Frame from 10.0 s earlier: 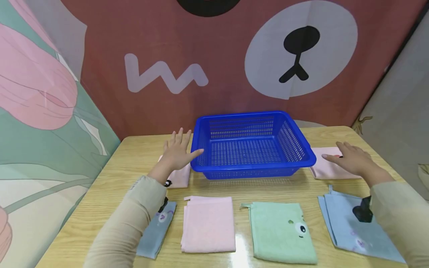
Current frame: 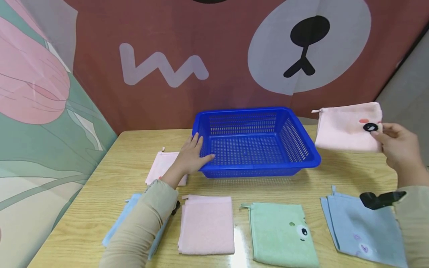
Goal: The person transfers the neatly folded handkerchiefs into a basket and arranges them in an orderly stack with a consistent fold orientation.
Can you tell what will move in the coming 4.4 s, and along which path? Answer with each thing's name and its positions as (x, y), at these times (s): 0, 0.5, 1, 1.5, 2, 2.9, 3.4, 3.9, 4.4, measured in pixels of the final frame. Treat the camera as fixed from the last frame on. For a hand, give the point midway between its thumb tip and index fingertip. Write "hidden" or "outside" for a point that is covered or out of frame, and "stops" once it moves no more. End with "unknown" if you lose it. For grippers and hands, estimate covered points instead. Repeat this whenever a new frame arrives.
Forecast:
pink handkerchief with cartoon face: (349, 128) (348, 123) (341, 122) (337, 122) (334, 122) (324, 122) (316, 122) (306, 124) (298, 127)
right hand: (374, 128) (375, 123) (367, 123) (363, 123) (360, 123) (349, 123) (343, 125) (332, 125) (321, 126)

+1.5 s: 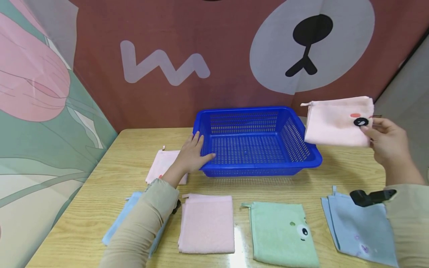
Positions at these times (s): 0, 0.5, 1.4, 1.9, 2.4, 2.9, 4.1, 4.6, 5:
pink handkerchief with cartoon face: (339, 122) (335, 122) (326, 122) (317, 122) (308, 124) (299, 127) (284, 133) (275, 134) (270, 134)
right hand: (365, 123) (362, 124) (351, 124) (344, 125) (333, 125) (323, 126) (303, 130) (293, 130) (287, 130)

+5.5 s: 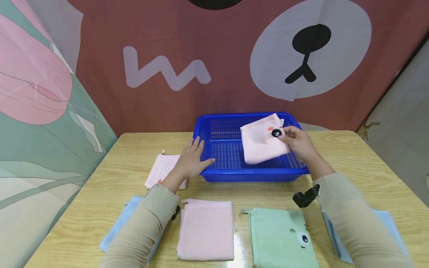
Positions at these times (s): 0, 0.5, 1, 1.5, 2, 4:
pink handkerchief with cartoon face: (264, 140) (261, 141) (257, 143) (255, 145) (253, 144) (265, 157)
right hand: (280, 135) (277, 136) (273, 137) (268, 139) (267, 139) (287, 156)

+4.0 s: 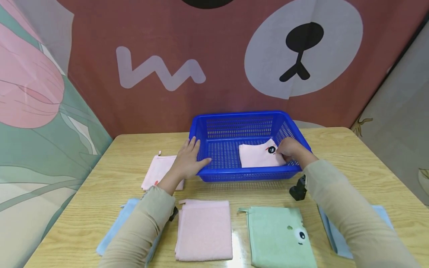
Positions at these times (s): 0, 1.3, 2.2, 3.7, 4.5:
right hand: (283, 154) (292, 137) (307, 139) (329, 158) (338, 172)

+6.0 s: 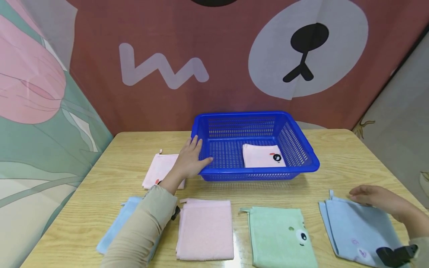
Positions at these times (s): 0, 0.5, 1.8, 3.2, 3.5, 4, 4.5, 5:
folded light blue handkerchief: (361, 232) (361, 231) (360, 230) (349, 210) (344, 204) (338, 194) (332, 187) (320, 176)
right hand: (351, 195) (355, 207) (355, 206) (349, 185) (349, 181) (348, 172) (343, 165) (336, 155)

